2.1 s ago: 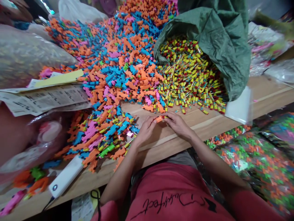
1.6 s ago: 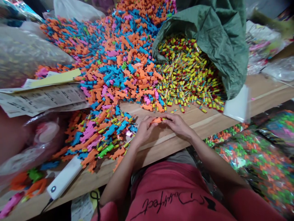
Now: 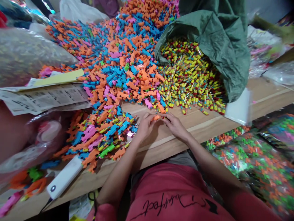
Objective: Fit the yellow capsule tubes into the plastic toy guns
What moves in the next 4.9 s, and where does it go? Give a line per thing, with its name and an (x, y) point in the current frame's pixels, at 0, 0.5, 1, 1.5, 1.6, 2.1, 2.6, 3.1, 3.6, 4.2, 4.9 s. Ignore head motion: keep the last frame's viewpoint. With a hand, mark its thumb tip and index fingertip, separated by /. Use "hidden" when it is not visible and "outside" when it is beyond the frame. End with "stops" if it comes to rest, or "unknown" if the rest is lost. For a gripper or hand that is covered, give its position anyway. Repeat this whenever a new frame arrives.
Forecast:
orange toy gun: (156, 117) (159, 121) (161, 125) hidden hidden hidden hidden hidden hidden hidden hidden
pink toy gun: (148, 103) (148, 103) (148, 103) (148, 103) (148, 103) (148, 110) (151, 118) (155, 123) (156, 125) (159, 127) hidden
yellow capsule tube: (162, 115) (163, 121) (165, 124) hidden hidden hidden hidden hidden hidden hidden hidden
yellow capsule tube: hidden hidden hidden hidden hidden (163, 120) (166, 123) (162, 123) (162, 122) (162, 126) hidden
left hand: (155, 120)/(158, 116) (156, 124)/(161, 120) (154, 128)/(163, 121) (115, 115)/(119, 106) (131, 110)/(137, 104) (147, 112)/(149, 109) (155, 119)/(153, 118) (159, 124)/(158, 121) (155, 125)/(159, 121) (154, 127)/(160, 124) (116, 112)/(115, 104)
right hand: (164, 119)/(159, 116) (162, 123)/(158, 119) (163, 126)/(159, 124) (168, 111)/(165, 113) (167, 113)/(163, 115) (165, 120)/(162, 119) (167, 124)/(164, 122) (163, 124)/(159, 122) (163, 123)/(157, 121) (162, 125)/(158, 128) (185, 112)/(181, 114)

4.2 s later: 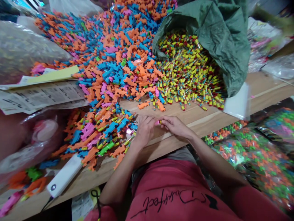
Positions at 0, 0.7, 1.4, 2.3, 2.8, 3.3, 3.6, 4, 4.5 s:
orange toy gun: (143, 105) (143, 105) (146, 111) (152, 118) (152, 121) hidden hidden hidden hidden
orange toy gun: (161, 106) (161, 106) (161, 106) (161, 106) (161, 106) (161, 106) (163, 108) (165, 110) (164, 115)
yellow capsule tube: hidden hidden (172, 116) (161, 120) (162, 120) hidden hidden hidden hidden
left hand: (153, 123)/(160, 120) (113, 109)/(112, 101) (151, 114)/(147, 110) (155, 120)/(151, 118) (156, 122)/(150, 120) unknown
right hand: (161, 121)/(158, 125) (184, 108)/(180, 110) (172, 116)/(170, 116) (159, 122)/(156, 119) (160, 122)/(157, 121) (182, 104)/(180, 105) (179, 108)/(181, 108) (169, 112)/(167, 108) (166, 117)/(164, 113)

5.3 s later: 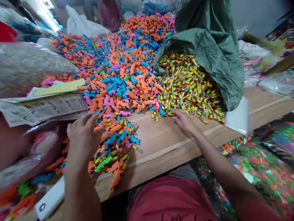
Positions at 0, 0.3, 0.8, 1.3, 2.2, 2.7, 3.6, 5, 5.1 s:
orange toy gun: hidden hidden (147, 119) (153, 129) (154, 135) hidden hidden hidden hidden
yellow capsule tube: hidden hidden (164, 125) (162, 128) (162, 135) hidden hidden hidden hidden
left hand: (106, 124)/(105, 115) (132, 109)/(138, 103) (147, 119)/(146, 120) (156, 131)/(154, 127) (154, 136)/(155, 127) unknown
right hand: (172, 117)/(168, 115) (170, 122)/(167, 123) (163, 126)/(161, 126) (161, 131)/(159, 127) (162, 135)/(159, 135) (160, 123)/(156, 124) (161, 125)/(158, 122) (150, 130)/(147, 124) (151, 125)/(148, 123)

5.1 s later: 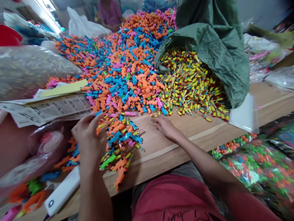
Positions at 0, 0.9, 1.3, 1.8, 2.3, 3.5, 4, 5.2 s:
orange toy gun: hidden (156, 127) (154, 127) (155, 128) (153, 132) hidden hidden hidden
orange toy gun: hidden hidden hidden hidden hidden (156, 124) (158, 126) (128, 126)
yellow capsule tube: hidden (162, 124) (162, 124) (160, 128) (158, 131) hidden hidden hidden
left hand: (110, 125)/(112, 115) (159, 127)/(159, 123) (157, 129)/(158, 124) (153, 130)/(158, 126) (144, 133)/(152, 129) (154, 127)/(155, 121) (158, 129)/(160, 125) (127, 128)/(132, 123)
right hand: (153, 124)/(150, 121) (161, 126)/(158, 122) (163, 127)/(160, 124) (162, 129)/(157, 127) (160, 130)/(158, 131) (166, 126)/(162, 123) (164, 128)/(160, 125) (172, 119)/(170, 117)

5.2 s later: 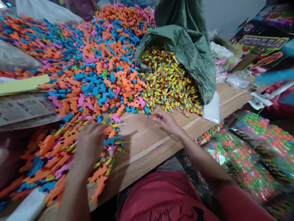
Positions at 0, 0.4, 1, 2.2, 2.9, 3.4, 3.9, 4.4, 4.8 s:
orange toy gun: hidden hidden hidden hidden hidden hidden (144, 121) (146, 125) (141, 130)
yellow capsule tube: hidden hidden hidden hidden hidden hidden (149, 121) (148, 125) (146, 128)
left hand: (105, 132)/(111, 126) (121, 113)/(120, 110) (135, 118)/(130, 114) (136, 126)/(134, 126) (73, 127)/(53, 113) (137, 111)/(139, 109) (144, 124)/(147, 120) (141, 127)/(147, 122) (136, 131)/(141, 127)
right hand: (154, 118)/(152, 117) (165, 113)/(163, 110) (146, 125)/(143, 120) (145, 130)/(141, 127) (162, 113)/(157, 113) (159, 121)/(157, 123) (149, 123)/(145, 119) (148, 127)/(145, 124) (146, 130)/(143, 129)

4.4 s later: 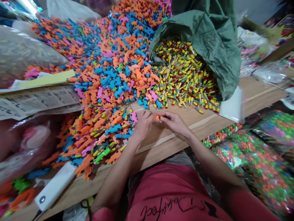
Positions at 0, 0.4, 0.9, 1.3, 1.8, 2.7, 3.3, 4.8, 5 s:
orange toy gun: (157, 117) (153, 122) hidden hidden hidden hidden hidden hidden hidden
blue toy gun: (146, 104) (146, 104) (146, 104) (152, 109) (156, 117) hidden hidden hidden hidden
blue toy gun: hidden hidden hidden (137, 103) (137, 103) (137, 103) (142, 109) (157, 121) (158, 122)
yellow capsule tube: hidden hidden hidden hidden hidden hidden (177, 113) (162, 120) (162, 121)
left hand: (153, 118)/(158, 114) (148, 122)/(153, 119) (136, 107)/(145, 101) (151, 112)/(153, 109) (153, 119)/(157, 115) (108, 116)/(112, 106) (138, 111)/(144, 108) (160, 124)/(157, 121) (159, 125)/(157, 120)
right hand: (160, 119)/(156, 116) (157, 121)/(155, 121) (166, 110)/(162, 111) (163, 114)/(160, 113) (160, 119)/(156, 114) (172, 108)/(169, 107) (179, 113)/(175, 113) (163, 121)/(158, 119) (162, 122)/(157, 121)

